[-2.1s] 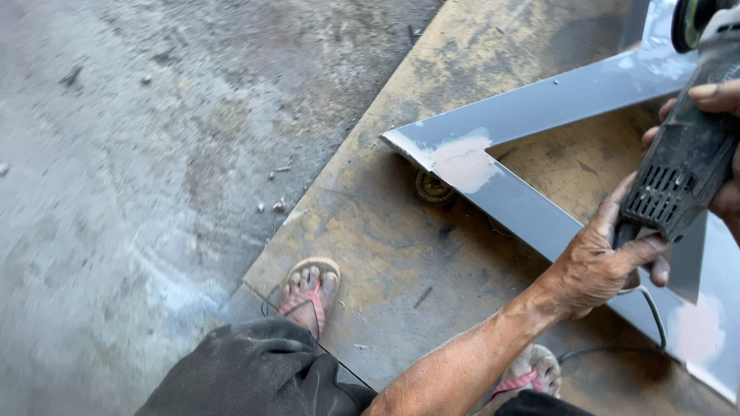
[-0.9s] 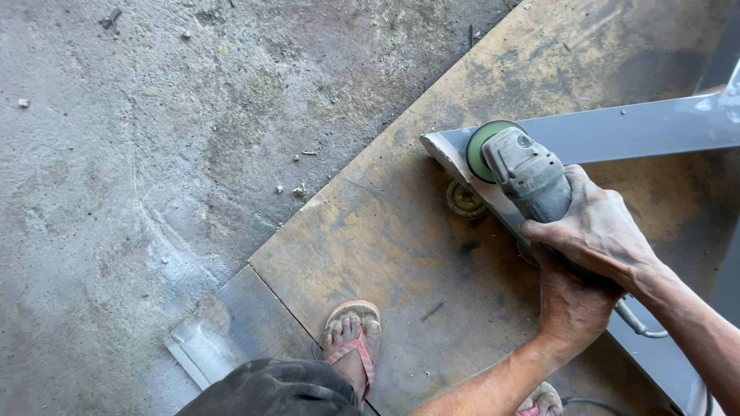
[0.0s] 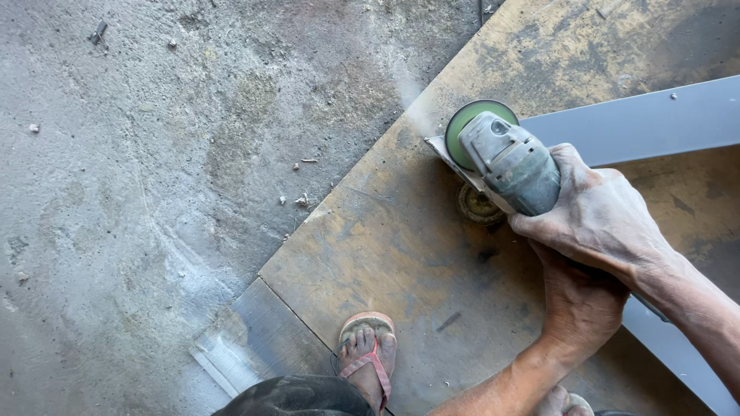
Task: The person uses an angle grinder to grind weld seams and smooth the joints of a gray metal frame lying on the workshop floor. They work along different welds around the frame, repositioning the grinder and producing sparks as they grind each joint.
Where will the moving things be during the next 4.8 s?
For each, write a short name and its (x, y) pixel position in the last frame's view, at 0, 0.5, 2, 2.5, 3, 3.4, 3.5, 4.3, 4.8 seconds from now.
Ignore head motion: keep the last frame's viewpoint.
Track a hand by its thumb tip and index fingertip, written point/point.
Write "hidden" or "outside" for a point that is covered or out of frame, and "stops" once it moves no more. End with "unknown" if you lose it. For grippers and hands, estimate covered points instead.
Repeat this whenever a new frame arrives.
gray angle grinder with green disc: (527, 180) (537, 170) (541, 195) (521, 173) (517, 161) (513, 152) (508, 164) (560, 197) (586, 185)
left hand: (634, 252)/(580, 214) (633, 267)/(617, 226) (657, 283)/(598, 236) (636, 256)/(579, 212) (624, 247)/(563, 198) (621, 240)/(568, 197) (615, 242)/(556, 198) (684, 294)/(611, 232) (699, 298)/(626, 239)
right hand: (512, 222)/(547, 163) (524, 214)/(562, 160) (527, 236)/(563, 176) (510, 217)/(546, 158) (502, 204)/(537, 143) (497, 196)/(534, 138) (492, 202)/(528, 140) (547, 242)/(584, 178) (565, 233)/(613, 174)

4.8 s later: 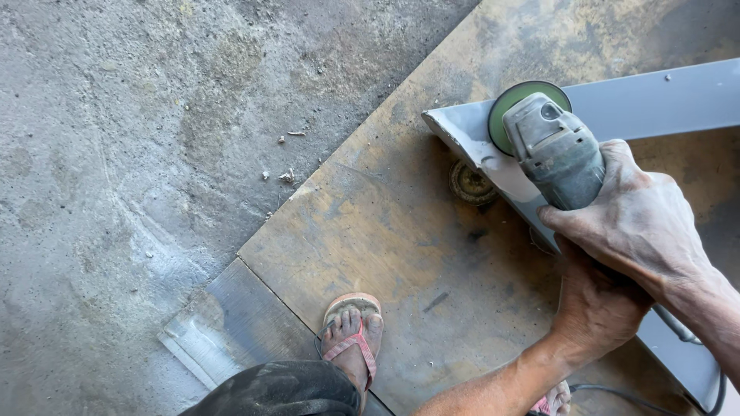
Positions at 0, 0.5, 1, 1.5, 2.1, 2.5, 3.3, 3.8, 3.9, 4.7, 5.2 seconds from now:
gray angle grinder with green disc: (569, 171) (560, 170) (529, 164) (556, 173) (598, 157) (550, 174) (522, 142) (601, 167) (603, 189) (621, 179) (627, 164)
left hand: (667, 279)/(603, 224) (656, 266)/(622, 225) (614, 259)/(609, 217) (658, 270)/(600, 219) (682, 277)/(633, 212) (652, 264)/(609, 215) (615, 230)/(586, 191) (685, 272)/(619, 219) (680, 293)/(623, 241) (700, 298)/(628, 234) (704, 296)/(662, 225)
right hand: (548, 217)/(594, 161) (540, 211)/(585, 163) (517, 208)/(555, 153) (536, 217)/(581, 163) (567, 205)/(625, 158) (533, 216)/(576, 168) (503, 180)/(543, 123) (567, 205)/(624, 158) (571, 228)/(624, 188) (584, 219)/(642, 185) (587, 206)/(651, 167)

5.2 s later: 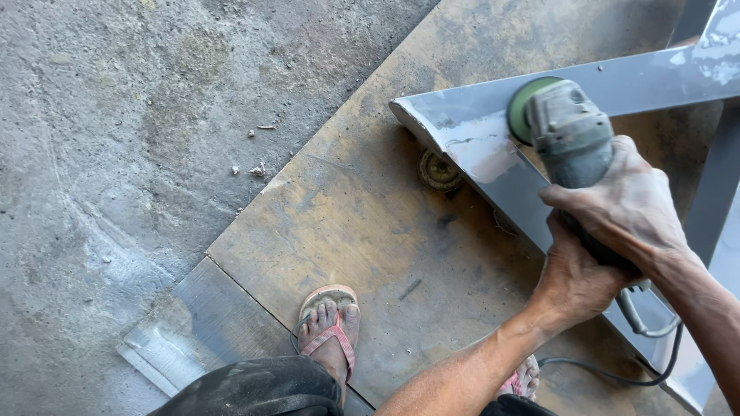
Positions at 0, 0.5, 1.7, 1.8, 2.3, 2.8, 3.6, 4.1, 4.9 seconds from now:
gray angle grinder with green disc: (577, 154) (579, 154) (578, 154) (589, 179) (579, 215) (559, 212) (556, 217) (556, 211) (539, 172)
left hand: (651, 268)/(611, 208) (655, 268)/(600, 211) (650, 266)/(581, 202) (663, 288)/(590, 227) (672, 311)/(596, 256) (650, 295)/(590, 253) (651, 292)/(614, 256) (653, 290)/(623, 253) (631, 274)/(579, 220)
right hand: (546, 193)/(598, 157) (543, 193)/(598, 159) (547, 193)/(600, 157) (560, 217)/(612, 185) (556, 253)/(600, 215) (539, 249)/(575, 206) (532, 253)/(571, 199) (534, 251)/(575, 198) (518, 214)/(559, 168)

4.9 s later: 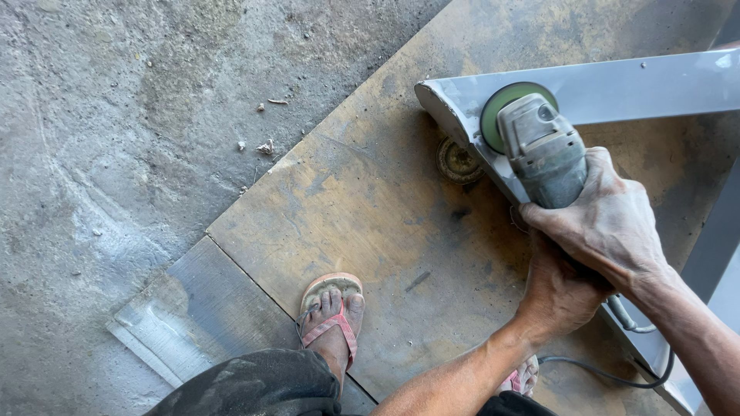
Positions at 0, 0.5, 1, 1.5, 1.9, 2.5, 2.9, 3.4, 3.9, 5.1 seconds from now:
gray angle grinder with green disc: (552, 170) (571, 171) (582, 156) (573, 151) (561, 149) (605, 157) (565, 161) (538, 147) (517, 129) (525, 162)
left hand: (633, 279)/(586, 221) (644, 278)/(603, 228) (654, 277)/(603, 210) (644, 269)/(583, 201) (632, 255)/(596, 200) (669, 278)/(606, 213) (637, 271)/(573, 216) (623, 253)/(576, 201) (586, 228)/(581, 187) (615, 248)/(592, 215)
right hand: (527, 212)/(572, 167) (543, 207)/(592, 173) (550, 195)/(604, 163) (541, 192)/(592, 151) (533, 190)/(581, 147) (569, 193)/(628, 162) (543, 202)/(596, 164) (522, 189)/(566, 140) (498, 169)/(541, 124) (509, 202)/(550, 159)

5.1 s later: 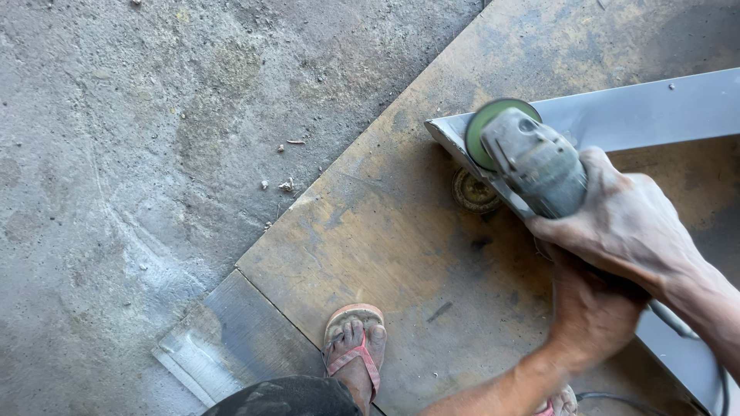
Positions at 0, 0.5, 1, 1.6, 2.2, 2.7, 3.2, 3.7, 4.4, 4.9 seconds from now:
gray angle grinder with green disc: (552, 181) (562, 187) (582, 183) (587, 155) (540, 145) (543, 139) (615, 221) (615, 230) (627, 250) (617, 232)
left hand: (659, 273)/(630, 237) (673, 288)/(639, 249) (691, 296)/(644, 240) (677, 271)/(643, 217) (643, 253)/(626, 203) (653, 240)/(637, 198) (717, 338)/(640, 266) (720, 341)/(656, 289) outside/(662, 293) outside/(652, 276)
right hand: (536, 224)/(579, 177) (549, 233)/(592, 179) (556, 223)/(610, 173) (562, 202)/(618, 159) (528, 192)/(573, 153) (528, 187)/(576, 146) (589, 264)/(638, 220) (591, 273)/(639, 228) (598, 292)/(646, 242) (592, 274)/(636, 232)

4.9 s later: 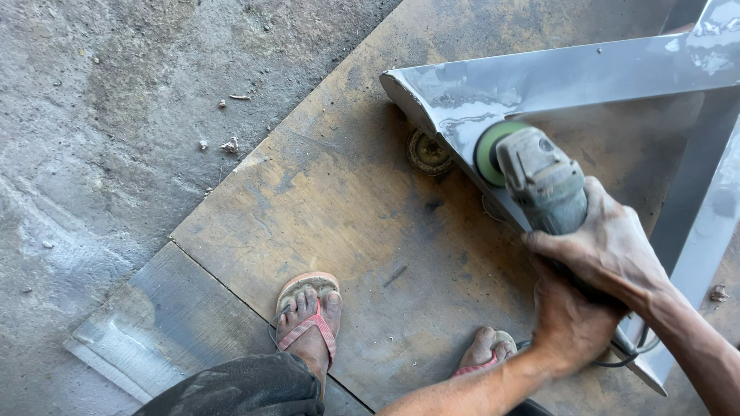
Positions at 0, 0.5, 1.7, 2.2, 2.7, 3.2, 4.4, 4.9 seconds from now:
gray angle grinder with green disc: (552, 200) (532, 185) (584, 179) (560, 209) (562, 212) (560, 225) (625, 282) (552, 242)
left hand: (649, 283)/(579, 238) (626, 267)/(598, 242) (649, 295)/(575, 223) (641, 302)/(574, 250) (644, 304)/(589, 252) (645, 334)/(574, 276) (642, 387)/(590, 317) (553, 356)/(511, 311)
right hand: (531, 238)/(566, 200) (515, 224)/(549, 183) (553, 216)/(603, 189) (538, 248)/(574, 204) (538, 248)/(579, 209) (535, 263)/(569, 220) (550, 316)/(568, 294) (523, 271)/(553, 237)

